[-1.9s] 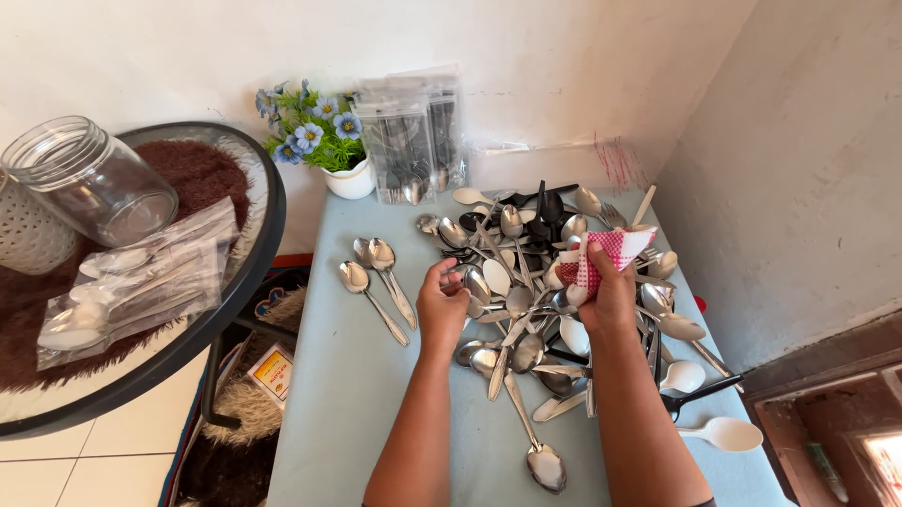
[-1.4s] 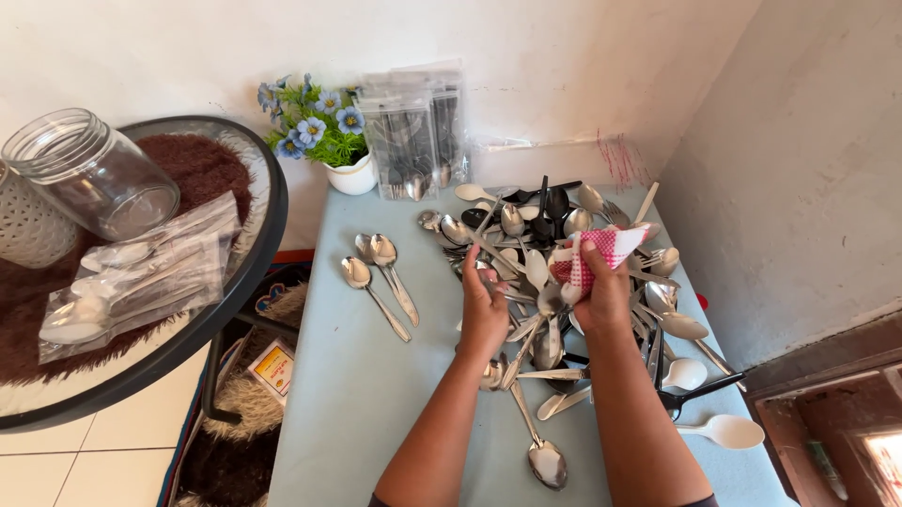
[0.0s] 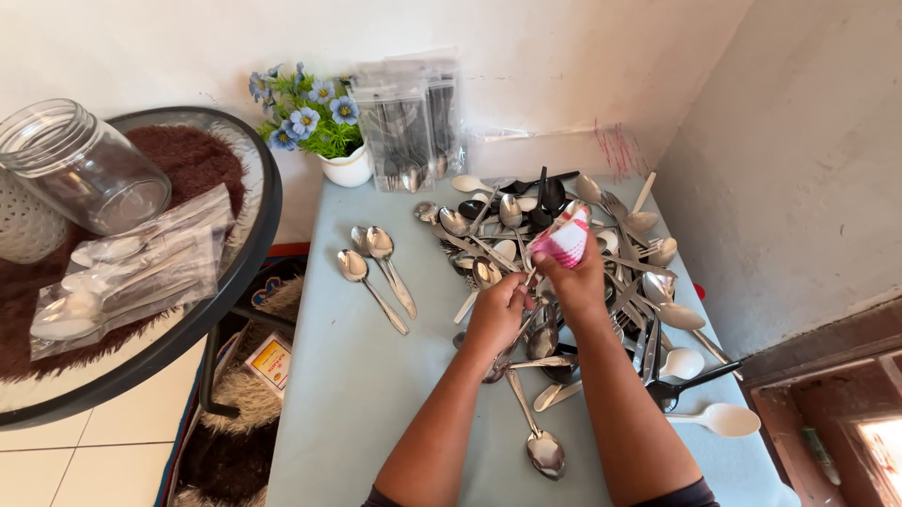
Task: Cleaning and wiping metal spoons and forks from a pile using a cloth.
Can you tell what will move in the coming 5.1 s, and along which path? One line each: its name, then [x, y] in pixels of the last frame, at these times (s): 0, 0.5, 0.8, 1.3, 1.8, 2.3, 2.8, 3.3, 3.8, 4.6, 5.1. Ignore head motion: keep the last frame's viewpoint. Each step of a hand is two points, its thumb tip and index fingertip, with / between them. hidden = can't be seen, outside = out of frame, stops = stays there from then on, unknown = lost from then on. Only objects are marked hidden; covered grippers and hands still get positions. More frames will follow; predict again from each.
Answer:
pink and white checkered cloth: [562, 239] [597, 239] [578, 247] [581, 251] [570, 257] [572, 257] [575, 251] [579, 252] [580, 250] [547, 253] [586, 247]
metal spoon: [531, 276] [510, 263] [509, 258] [524, 274] [526, 273] [523, 276] [525, 273] [526, 272] [527, 272] [515, 261] [522, 273]
left hand: [524, 291]/[539, 287] [507, 288]/[521, 278] [501, 280]/[508, 264] [513, 284]/[521, 277] [515, 285]/[522, 283] [511, 285]/[520, 284] [519, 287]/[525, 285] [509, 282]/[516, 282] [515, 285]/[523, 287] [505, 287]/[518, 273] [506, 293]/[517, 279]
right hand: [532, 257]/[557, 237] [566, 238]/[592, 221] [605, 233]/[579, 219] [550, 248]/[563, 239] [544, 253]/[552, 240] [547, 254]/[552, 242] [554, 245]/[562, 240] [556, 248]/[560, 232] [559, 244]/[567, 231] [557, 245]/[550, 233] [558, 247]/[584, 227]

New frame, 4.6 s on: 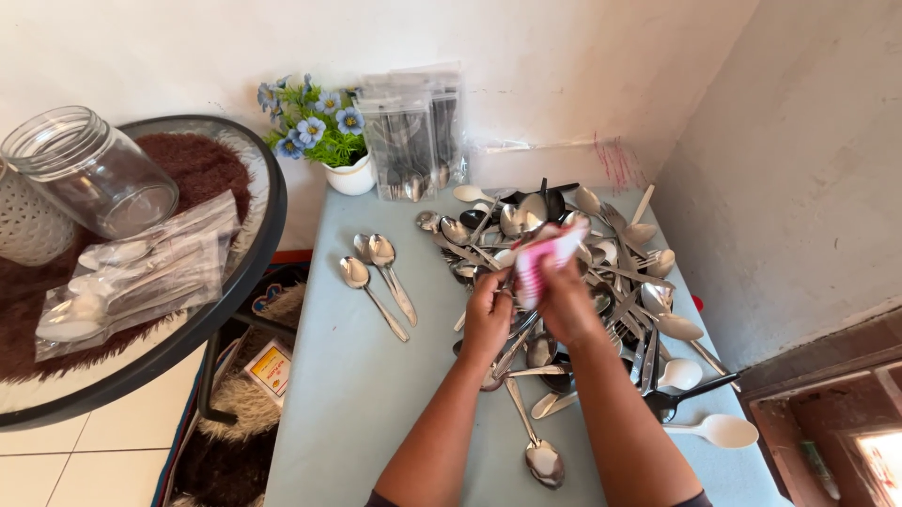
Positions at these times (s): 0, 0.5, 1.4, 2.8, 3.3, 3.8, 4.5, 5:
pink and white checkered cloth: [545, 261] [584, 255] [550, 261] [566, 262] [576, 260] [581, 258] [606, 251] [606, 253]
metal spoon: [514, 268] [522, 280] [538, 249] [522, 275] [530, 288] [531, 291] [410, 262] [396, 273]
left hand: [504, 293]/[517, 280] [505, 299]/[517, 286] [516, 292]/[517, 291] [508, 290]/[511, 289] [519, 295]/[522, 302] [519, 300]/[518, 307] [413, 289]/[405, 255] [408, 304]/[390, 277]
right hand: [556, 253]/[549, 241] [556, 254]/[582, 235] [515, 273]/[537, 252] [530, 262]/[552, 244] [548, 257]/[560, 246] [555, 253]/[567, 246] [583, 244]/[600, 236] [583, 244]/[598, 237]

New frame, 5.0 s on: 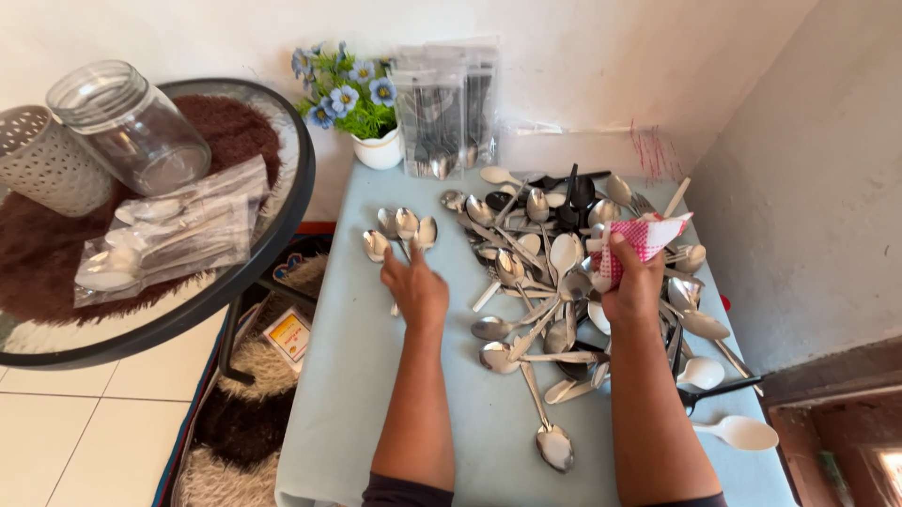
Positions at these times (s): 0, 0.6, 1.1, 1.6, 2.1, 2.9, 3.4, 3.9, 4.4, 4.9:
pink and white checkered cloth: [638, 242] [635, 241] [628, 243] [631, 243] [634, 242] [598, 245] [607, 244] [606, 245] [572, 254] [612, 247]
metal spoon: [420, 248] [418, 253] [426, 256] [398, 253] [406, 268] stops
metal spoon: hidden hidden hidden hidden [497, 262] [507, 244] [563, 273] [563, 276] [555, 252] [553, 286]
left hand: [429, 281]/[413, 252] [447, 263]/[447, 247] [426, 271]/[433, 257] [415, 263]/[411, 248] [515, 278]/[503, 276] [492, 246]/[490, 236] [562, 286]/[571, 263] [554, 289]/[560, 280] [536, 279]/[543, 283] [546, 287]/[554, 293]
right hand: [615, 232]/[632, 225] [613, 233]/[629, 226] [606, 234]/[622, 227] [607, 235]/[623, 228] [612, 235]/[626, 232] [595, 247]/[601, 220] [573, 246]/[600, 228] [567, 246]/[590, 228] [534, 261]/[557, 247] [574, 246]/[604, 229]

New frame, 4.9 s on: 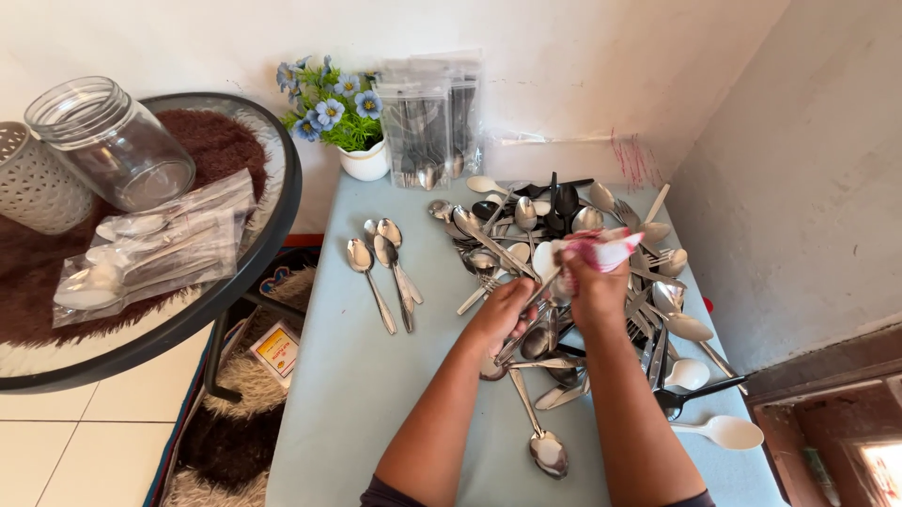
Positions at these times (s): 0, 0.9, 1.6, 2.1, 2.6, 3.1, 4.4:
pink and white checkered cloth: [598, 251] [584, 251] [598, 249] [596, 252] [579, 259] [600, 251] [506, 279]
metal spoon: [541, 290] [537, 276] [534, 269] [533, 270] [530, 273] [540, 272] [482, 259]
left hand: [534, 291]/[543, 298] [528, 284]/[529, 281] [517, 281]/[524, 282] [516, 282]/[523, 283] [518, 282]/[524, 282] [523, 287]/[530, 284] [481, 254]/[488, 262]
right hand: [561, 250]/[589, 233] [556, 250]/[565, 238] [569, 242]/[581, 230] [575, 240]/[587, 233] [554, 249]/[568, 237] [569, 243]/[584, 231] [484, 307]/[494, 267]

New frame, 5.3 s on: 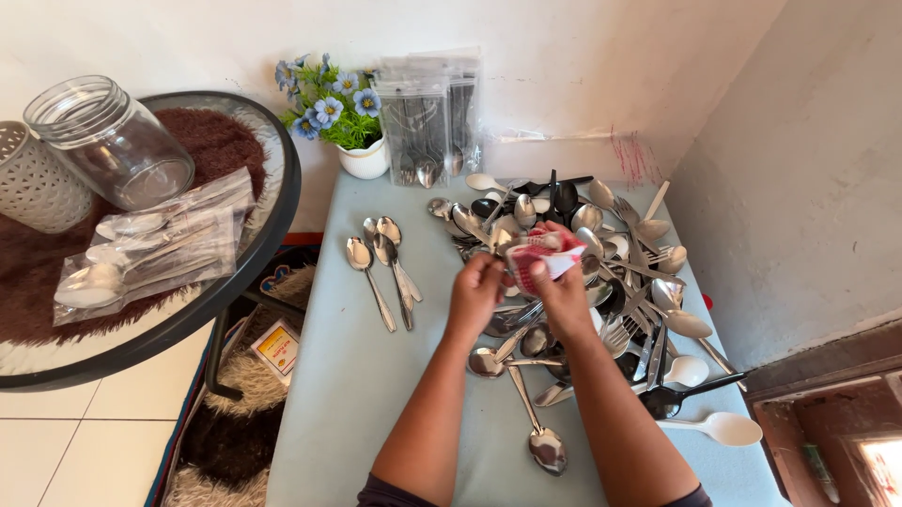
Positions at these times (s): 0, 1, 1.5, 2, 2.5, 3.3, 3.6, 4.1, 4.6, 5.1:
pink and white checkered cloth: [544, 258] [596, 245] [612, 247] [614, 247] [617, 247] [621, 247] [629, 247] [560, 255] [571, 250] [584, 246]
metal spoon: [498, 253] [512, 269] [369, 256] [385, 262] [384, 278] stops
metal spoon: hidden hidden hidden hidden hidden [469, 274] [464, 264] [518, 256] [538, 279] [544, 278]
left hand: [497, 263]/[503, 267] [514, 279]/[519, 279] [398, 279]/[377, 249] [414, 277]/[398, 251] [521, 295]/[521, 271] [500, 281]/[500, 282] [461, 272]/[463, 271] [521, 277]/[520, 264] [537, 290]/[545, 280] [537, 294]/[545, 281]
right hand: [528, 260]/[540, 232] [580, 236]/[588, 232] [605, 232]/[617, 231] [608, 230]/[619, 231] [611, 231]/[621, 231] [614, 231]/[624, 231] [627, 231]/[627, 229] [572, 236]/[561, 226] [545, 255]/[571, 240] [545, 253]/[576, 237]

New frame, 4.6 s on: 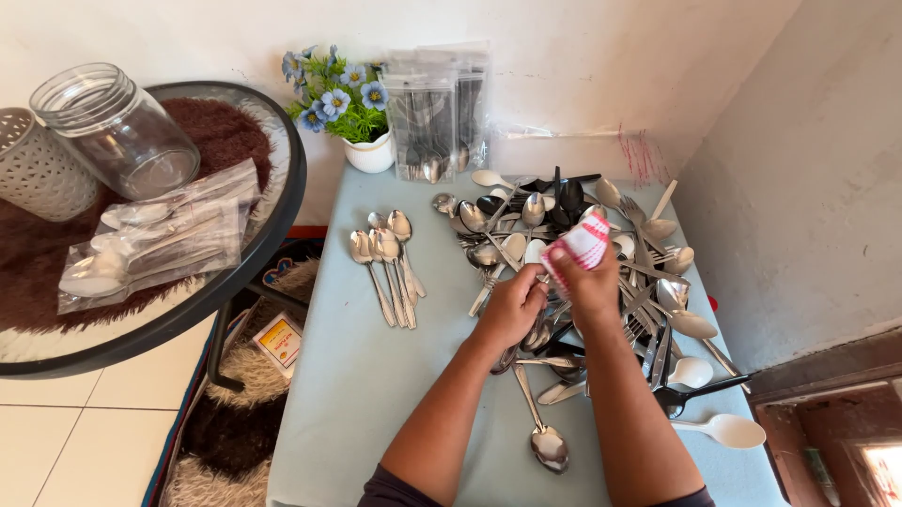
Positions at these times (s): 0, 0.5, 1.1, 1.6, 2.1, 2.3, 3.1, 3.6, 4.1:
pink and white checkered cloth: [578, 248] [591, 244] [590, 246] [623, 245] [581, 248] [618, 246] [631, 240] [648, 244] [649, 238]
metal spoon: [544, 276] [550, 276] [542, 258] [561, 278] [557, 250] [553, 279] [403, 237] [392, 265] [387, 253]
left hand: [543, 287]/[551, 277] [543, 291]/[551, 278] [528, 278]/[533, 255] [542, 296]/[554, 279] [539, 288]/[540, 276] [534, 296]/[540, 284] [427, 272]/[415, 240] [416, 282]/[406, 254] [407, 265]/[392, 246]
right hand: [551, 252]/[578, 237] [552, 250]/[583, 235] [594, 233]/[574, 232] [605, 233]/[608, 228] [559, 244]/[568, 237] [600, 233]/[600, 230] [613, 231]/[628, 227] [630, 230]/[644, 227] [632, 244]/[665, 229]

